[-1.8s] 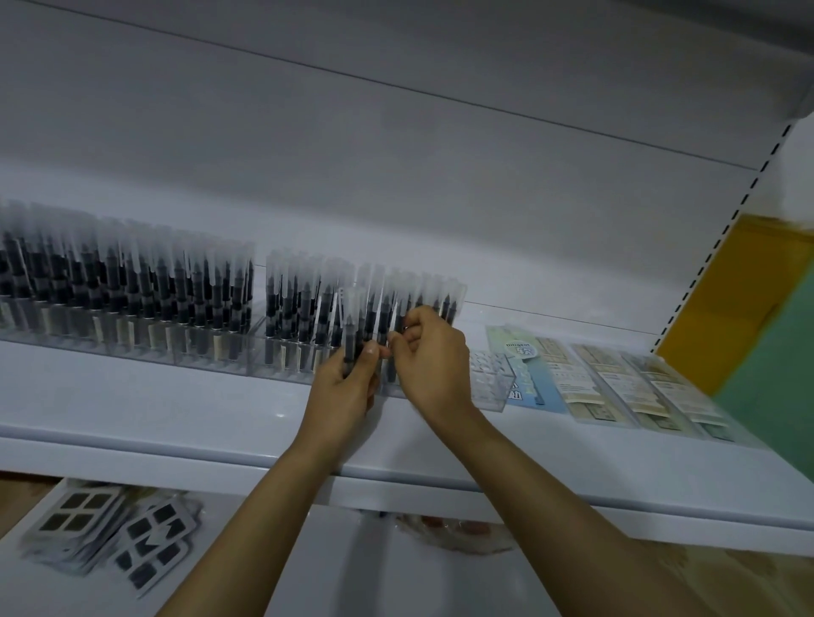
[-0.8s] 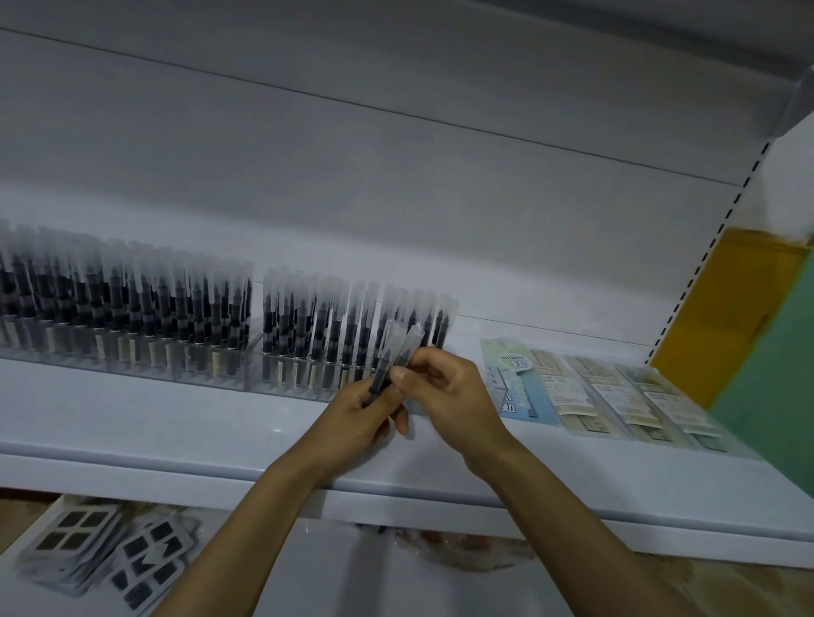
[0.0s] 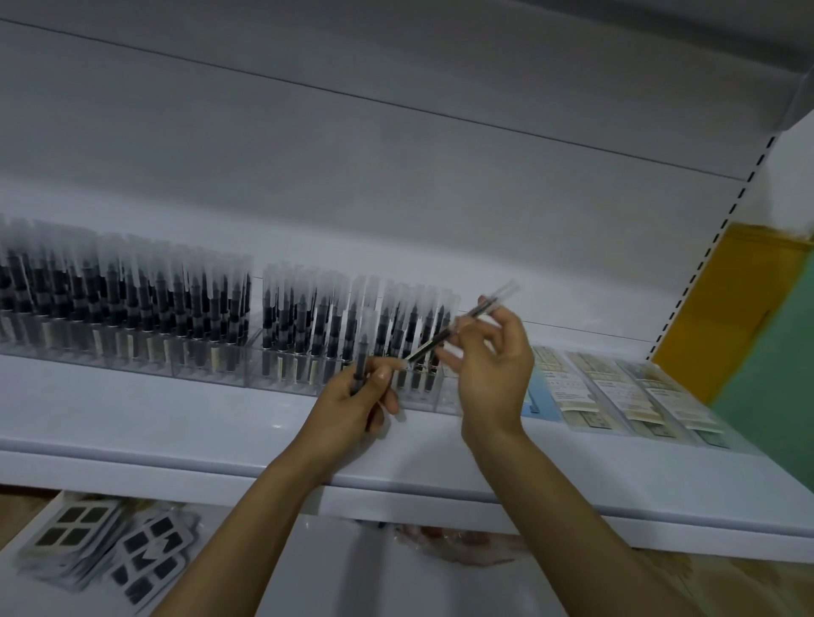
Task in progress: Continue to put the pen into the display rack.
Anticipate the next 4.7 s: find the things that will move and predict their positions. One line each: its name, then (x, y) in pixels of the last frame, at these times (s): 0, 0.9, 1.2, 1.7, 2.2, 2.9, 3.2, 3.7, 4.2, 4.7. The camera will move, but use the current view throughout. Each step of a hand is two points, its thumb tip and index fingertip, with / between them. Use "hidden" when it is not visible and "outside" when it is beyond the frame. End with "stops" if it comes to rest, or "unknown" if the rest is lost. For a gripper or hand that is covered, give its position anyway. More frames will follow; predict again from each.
bunch of black pens: (361, 357) (357, 355) (359, 357) (354, 349) (386, 361) (407, 361) hidden hidden hidden hidden
black pen with clear cap: (460, 323) (423, 332) (415, 335) (418, 333) hidden hidden hidden hidden hidden hidden
black pen with clear cap: hidden hidden hidden hidden (397, 358) (437, 355) (490, 321) (433, 339) (424, 341) hidden
black pen with clear cap: hidden hidden hidden hidden hidden hidden (384, 354) (381, 353) (393, 341) (408, 350)
left hand: (384, 364)/(404, 372) (378, 360)/(399, 374) (378, 364)/(400, 376) (364, 347)/(400, 375) (366, 346)/(396, 419) (404, 385)/(418, 396) (385, 367)/(407, 379) (386, 364)/(407, 378) (388, 366)/(409, 378) (388, 358)/(391, 419)
right hand: (465, 318)/(472, 303) (420, 333)/(430, 304) (416, 339)/(425, 313) (413, 346)/(424, 325) (379, 373)/(393, 398) (423, 366)/(420, 356) (484, 319)/(507, 306) (428, 340)/(436, 318) (420, 349)/(429, 340) (400, 373)/(404, 358)

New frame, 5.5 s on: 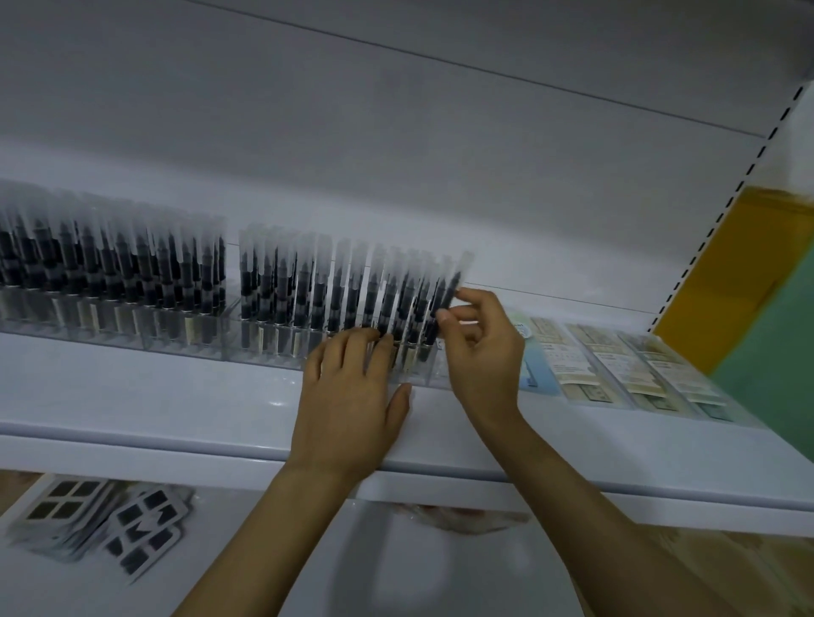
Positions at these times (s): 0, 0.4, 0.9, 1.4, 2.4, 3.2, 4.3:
left hand: (402, 380)/(380, 347) (400, 381)/(382, 345) (309, 459)/(300, 400) outside outside outside outside
right hand: (445, 307)/(453, 291) (429, 327)/(440, 308) (393, 376)/(406, 355) outside outside outside outside

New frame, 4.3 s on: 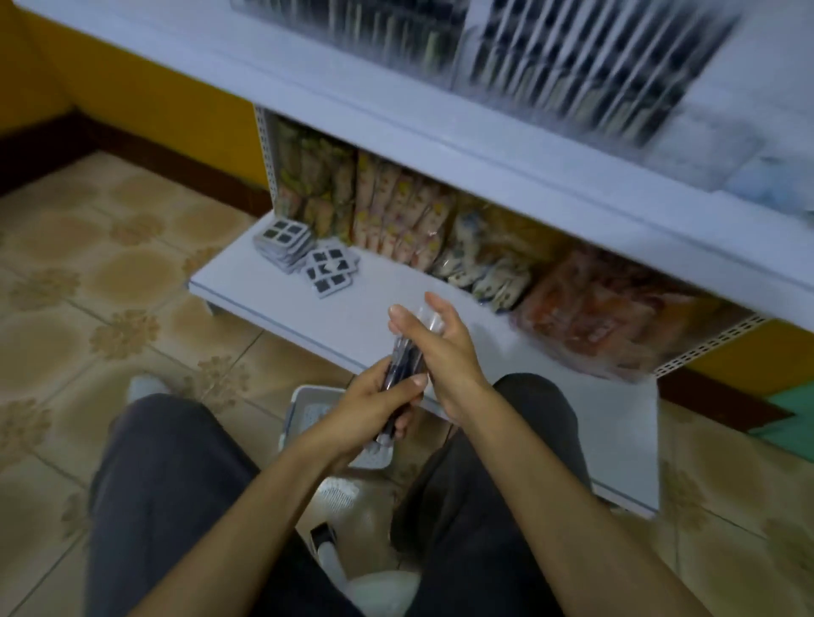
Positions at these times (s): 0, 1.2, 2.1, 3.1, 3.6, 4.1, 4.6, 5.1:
bunch of black pens: (404, 366) outside (756, 14) outside outside outside outside outside
black pen with clear cap: hidden outside (723, 62) (737, 50) hidden hidden hidden hidden
black pen with clear cap: hidden hidden hidden (730, 45) (759, 50) outside (765, 51) (745, 67)
left hand: (423, 378)/(418, 386) (770, 88)/(764, 100) (689, 95)/(686, 107) (697, 65)/(676, 102) (731, 67)/(717, 93) (702, 71)/(668, 114) (704, 70)/(675, 110) (704, 71)/(676, 110)
right hand: (385, 313)/(402, 299) (776, 81)/(771, 101) (710, 66)/(719, 62) (690, 81)/(731, 68) (730, 64)/(708, 89) outside (755, 52)/(774, 32) (708, 78)/(746, 76)

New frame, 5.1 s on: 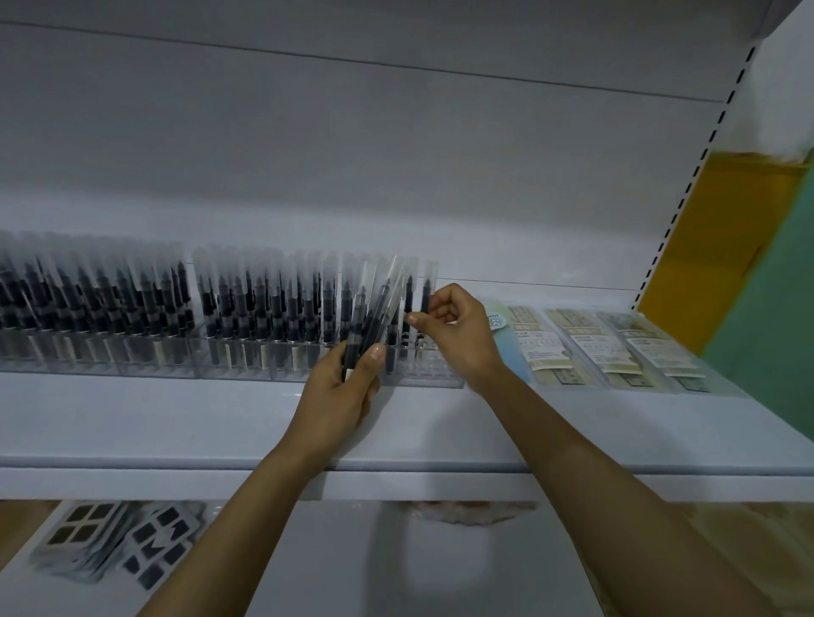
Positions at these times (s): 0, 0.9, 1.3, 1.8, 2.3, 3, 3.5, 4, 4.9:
black pen with clear cap: hidden (423, 316) (435, 285) (423, 307) (423, 306) hidden hidden hidden hidden
black pen with clear cap: hidden hidden hidden hidden (395, 321) (414, 340) (442, 283) (424, 306) hidden
left hand: (380, 342)/(379, 369) (387, 352)/(395, 361) (381, 344)/(383, 366) (367, 335)/(382, 363) (373, 339)/(387, 369) (376, 343)/(389, 363) (368, 339)/(389, 364) (370, 341)/(389, 364) (380, 345)/(391, 381)
right hand: (407, 316)/(429, 311) (412, 324)/(424, 318) (423, 283)/(437, 286) (402, 314)/(415, 313) (417, 316)/(430, 320) (425, 329)/(435, 313) (449, 280)/(447, 256) (425, 298)/(429, 286) (416, 314)/(406, 323)

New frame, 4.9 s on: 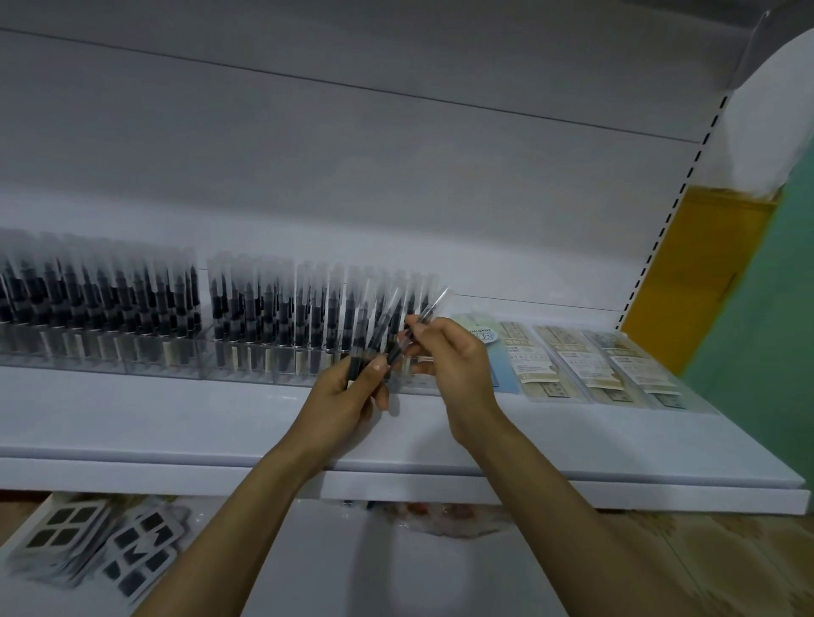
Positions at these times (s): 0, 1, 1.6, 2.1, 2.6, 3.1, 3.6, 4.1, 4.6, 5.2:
bunch of black pens: (368, 341) (366, 331) (392, 340) hidden hidden hidden hidden hidden hidden hidden
black pen with clear cap: hidden hidden (416, 336) (447, 309) (421, 326) hidden hidden hidden hidden hidden
black pen with clear cap: hidden hidden hidden (390, 339) (374, 343) (413, 350) (481, 299) (447, 296) (435, 316) hidden
left hand: (380, 353)/(389, 387) (372, 348)/(391, 370) (383, 351)/(402, 387) (368, 353)/(392, 383) (380, 363)/(389, 366) (400, 383)/(405, 381) (411, 398)/(400, 363) (414, 399)/(395, 361) (413, 401)/(395, 364) (297, 528)/(285, 460)
right hand: (415, 325)/(405, 333) (406, 324)/(415, 305) (415, 338)/(407, 341) (440, 298)/(459, 304) (412, 326)/(430, 330) (412, 355)/(411, 349) (492, 292)/(486, 279) (455, 294)/(445, 282) (439, 312)/(436, 307) (356, 462)/(360, 431)

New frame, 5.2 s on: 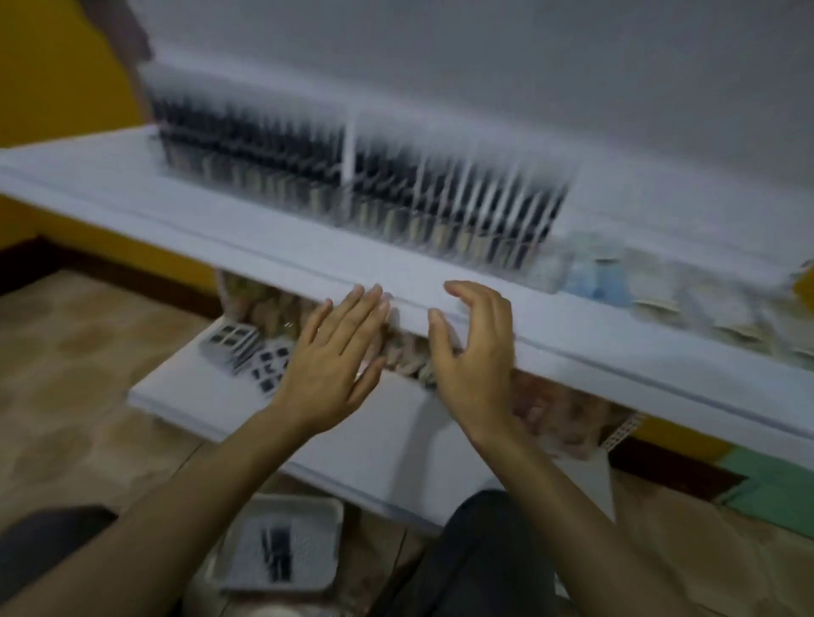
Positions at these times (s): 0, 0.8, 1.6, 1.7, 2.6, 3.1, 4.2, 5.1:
bunch of black pens: (277, 551) (277, 551) (266, 556) (267, 557) (283, 469) (506, 427) (495, 229) (501, 224)
black pen with clear cap: hidden hidden hidden hidden hidden (568, 414) (579, 189) (557, 219)
left hand: (382, 351)/(382, 299) (231, 552)/(229, 537) (271, 545)/(264, 557) (271, 546)/(271, 557) (314, 458)/(318, 468) (547, 448)/(552, 467) (514, 245)/(508, 258) (513, 230)/(501, 266)
right hand: (439, 308)/(447, 285) (276, 542)/(283, 529) (270, 572)/(270, 567) (273, 551)/(271, 560) (338, 463)/(285, 474) (551, 406)/(515, 414) (586, 184)/(578, 166) (551, 223)/(550, 220)

